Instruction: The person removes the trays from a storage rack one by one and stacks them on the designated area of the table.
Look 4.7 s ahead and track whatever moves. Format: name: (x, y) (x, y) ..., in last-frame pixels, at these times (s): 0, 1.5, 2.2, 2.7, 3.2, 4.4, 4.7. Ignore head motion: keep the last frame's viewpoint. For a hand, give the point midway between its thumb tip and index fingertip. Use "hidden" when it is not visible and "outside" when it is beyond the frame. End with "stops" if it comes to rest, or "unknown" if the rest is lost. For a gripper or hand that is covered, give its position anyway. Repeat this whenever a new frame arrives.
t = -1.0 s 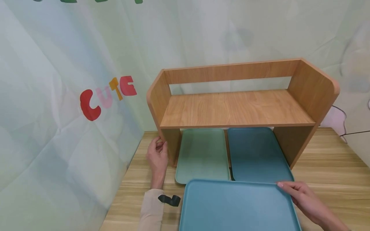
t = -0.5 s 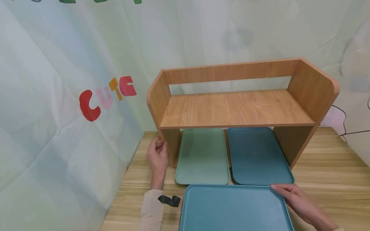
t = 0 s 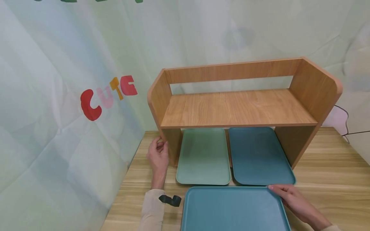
right hand: (257, 188) (256, 189) (258, 190) (260, 191) (265, 193) (270, 184) unknown

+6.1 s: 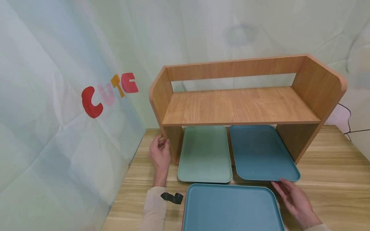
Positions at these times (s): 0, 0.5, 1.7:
blue tray: (261, 151) (260, 151) (254, 154)

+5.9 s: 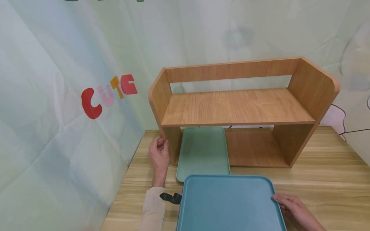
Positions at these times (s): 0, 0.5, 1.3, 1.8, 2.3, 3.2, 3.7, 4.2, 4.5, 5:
right hand: (263, 197) (263, 198) (263, 201) (265, 205) (268, 208) (268, 208) (268, 208) (270, 194) (269, 184) (260, 175)

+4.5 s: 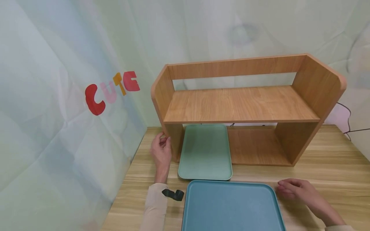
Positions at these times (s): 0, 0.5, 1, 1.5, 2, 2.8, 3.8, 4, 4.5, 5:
right hand: (271, 182) (262, 173) (252, 168) (242, 165) (234, 166) (226, 164) (221, 168) (221, 168) (223, 163) (228, 159)

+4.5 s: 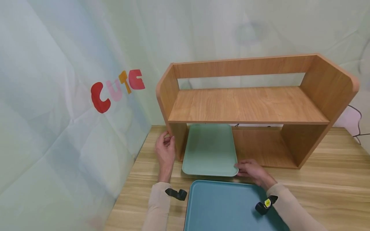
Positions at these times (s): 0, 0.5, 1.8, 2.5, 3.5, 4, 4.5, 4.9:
light green tray: (210, 149) (213, 147) (223, 151) (227, 161) (228, 185) (232, 196) (237, 203) (238, 207)
right hand: (227, 164) (232, 160) (249, 161) (254, 165) (256, 173) (258, 176) (257, 178) (257, 180)

